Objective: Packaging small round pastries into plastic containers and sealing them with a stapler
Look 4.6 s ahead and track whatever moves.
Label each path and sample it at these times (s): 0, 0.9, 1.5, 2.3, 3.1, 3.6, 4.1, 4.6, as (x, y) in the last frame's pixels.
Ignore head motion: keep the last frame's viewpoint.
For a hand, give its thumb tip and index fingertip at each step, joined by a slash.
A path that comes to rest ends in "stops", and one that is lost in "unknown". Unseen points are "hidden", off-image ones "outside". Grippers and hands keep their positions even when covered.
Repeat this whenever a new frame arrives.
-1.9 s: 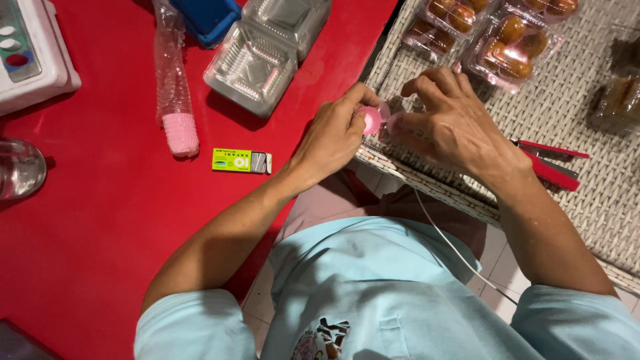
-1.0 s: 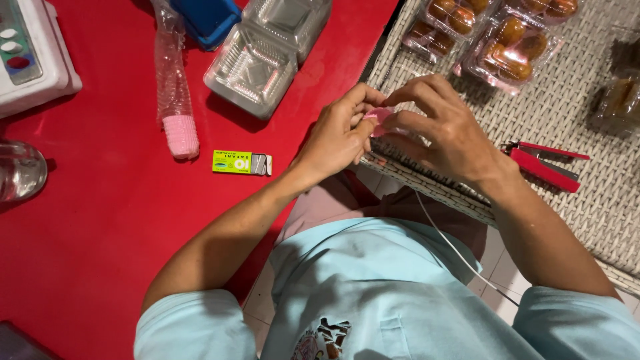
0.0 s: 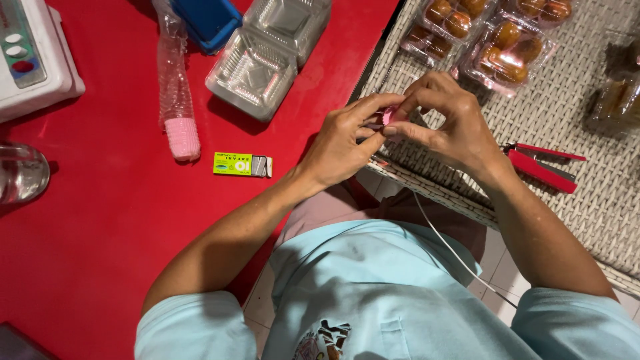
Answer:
stack of pink paper cups: (391, 116) (392, 112) (394, 110) (386, 113) (371, 117) (381, 111) (369, 116) (353, 105)
pink paper cup: hidden hidden hidden hidden hidden hidden (383, 124) (372, 138)
left hand: (386, 133)/(403, 98) (389, 127)/(402, 94) (383, 122)/(400, 90) (385, 124)/(397, 88) (365, 114)/(385, 89) (377, 124)/(396, 86) (363, 122)/(389, 101) (346, 99)/(365, 85)
right hand: (392, 134)/(400, 117) (396, 121)/(401, 111) (393, 122)/(399, 112) (390, 112)/(392, 108) (371, 130)/(378, 122) (388, 118)/(395, 114) (392, 119)/(396, 117) (376, 158)/(367, 139)

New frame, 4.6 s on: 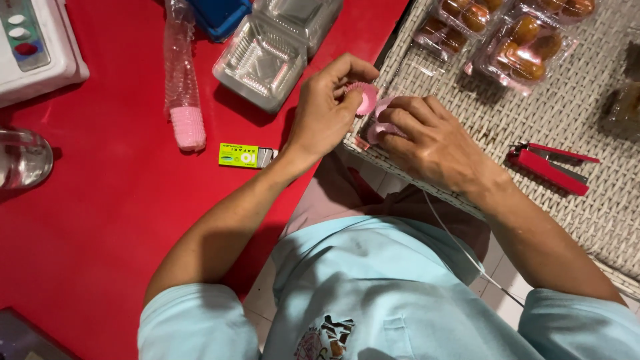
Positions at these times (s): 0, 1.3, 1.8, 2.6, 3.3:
stack of pink paper cups: (363, 98) (398, 107) (397, 110) (399, 114) (394, 115)
left hand: (356, 92)/(376, 77) (398, 122)/(418, 88) (395, 125)/(417, 90) (390, 123)/(421, 93) (395, 120)/(415, 88)
right hand: (384, 153)/(375, 134) (410, 122)/(408, 116) (399, 127)/(401, 114) (403, 124)/(403, 115) (403, 110)/(403, 107)

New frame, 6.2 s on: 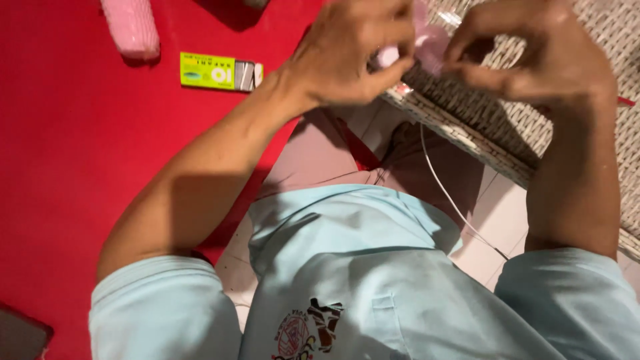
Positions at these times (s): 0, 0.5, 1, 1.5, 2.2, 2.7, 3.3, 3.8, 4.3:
pink paper cup: (432, 48) (418, 60) (421, 60) (424, 60) (424, 60) (424, 60) (424, 60) hidden hidden
round golden pastry: hidden hidden hidden hidden hidden hidden outside (412, 28) (402, 34)
left hand: (406, 60)/(404, 59) (401, 84)/(390, 60) (403, 74)/(421, 68) (411, 90)/(423, 69) (379, 89)/(403, 62) (365, 36)/(390, 21) (370, 42)/(385, 16) (386, 56)/(400, 8) (373, 50)/(387, 21)
right hand: (444, 72)/(451, 65) (425, 88)/(415, 76) (438, 51)/(438, 28) outside unknown

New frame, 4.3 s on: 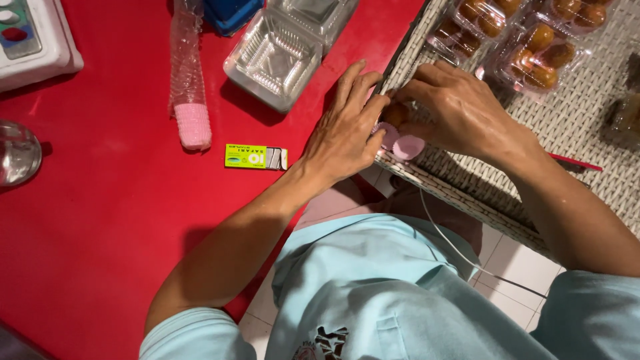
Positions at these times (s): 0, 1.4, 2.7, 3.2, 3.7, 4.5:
pink paper cup: hidden (415, 138) (420, 119) (420, 119) (420, 119) hidden
round golden pastry: hidden hidden hidden hidden (421, 50) (428, 120)
left hand: (374, 126)/(383, 107) (396, 151)/(404, 143) (394, 160)/(397, 143) (376, 145)/(393, 127) (391, 138)/(395, 117) (399, 141)/(406, 118)
right hand: (403, 128)/(400, 95) (435, 136)/(420, 127) unknown

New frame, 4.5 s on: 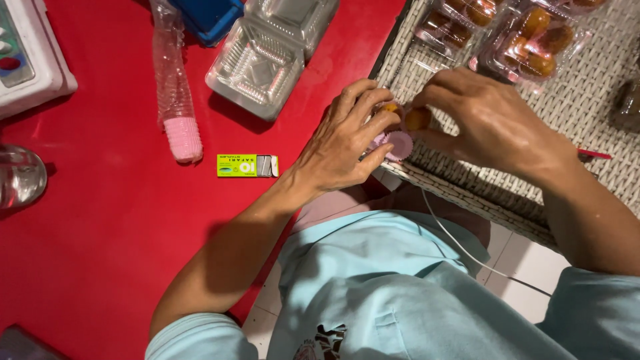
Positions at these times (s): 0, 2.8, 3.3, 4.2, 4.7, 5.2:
round golden pastry: hidden hidden hidden (410, 134) (416, 115) (419, 118)
left hand: (389, 142)/(394, 118) (358, 112)/(372, 102) (361, 115)/(374, 103) (378, 138)/(383, 125) (394, 162)/(393, 147) (387, 157)/(394, 144)
right hand: (419, 137)/(419, 108) outside unknown

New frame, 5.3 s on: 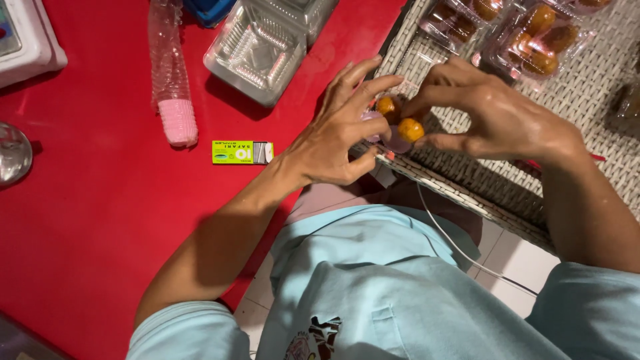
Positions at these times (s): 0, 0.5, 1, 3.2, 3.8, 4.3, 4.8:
round golden pastry: (410, 130) (399, 137) (394, 139) (399, 137) stops
round golden pastry: hidden hidden hidden (384, 1) (383, 130) (378, 129) (373, 129)
left hand: (374, 151)/(383, 138) (367, 140)/(374, 130) (368, 122)/(372, 119) (370, 139)/(378, 116) (364, 150)/(383, 104) (365, 142)/(381, 99) (355, 133)/(376, 100)
right hand: (423, 143)/(407, 118) (414, 151)/(393, 123) (399, 154)/(391, 134) (405, 22)/outside (396, 147)/(391, 113) (386, 142)/(383, 113) (383, 137)/(376, 120)

